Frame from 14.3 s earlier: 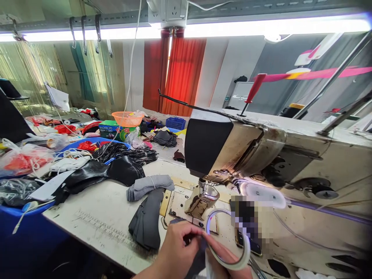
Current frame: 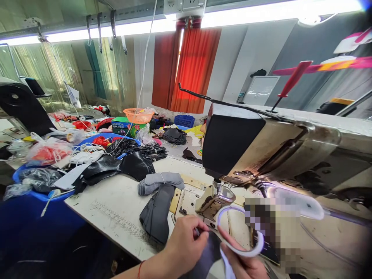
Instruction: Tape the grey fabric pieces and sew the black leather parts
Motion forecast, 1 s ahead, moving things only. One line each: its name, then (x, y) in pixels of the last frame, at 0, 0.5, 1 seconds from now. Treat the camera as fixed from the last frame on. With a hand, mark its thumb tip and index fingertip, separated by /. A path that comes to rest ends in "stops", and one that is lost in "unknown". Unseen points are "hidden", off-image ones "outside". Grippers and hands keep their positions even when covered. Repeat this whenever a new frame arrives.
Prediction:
white tape roll: (239, 231) (232, 233) (225, 236)
grey fabric piece: (206, 257) (208, 259) (203, 265)
left hand: (204, 236)/(210, 237) (215, 246)/(211, 248) (208, 253)/(207, 256)

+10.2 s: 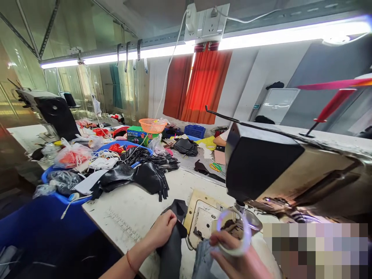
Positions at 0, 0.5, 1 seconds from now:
white tape roll: (234, 232) (184, 206) (196, 195)
dark grey fabric piece: (173, 242) (172, 232) (172, 232)
right hand: (207, 239)/(204, 236) (185, 215)/(177, 214) (186, 199)/(187, 200)

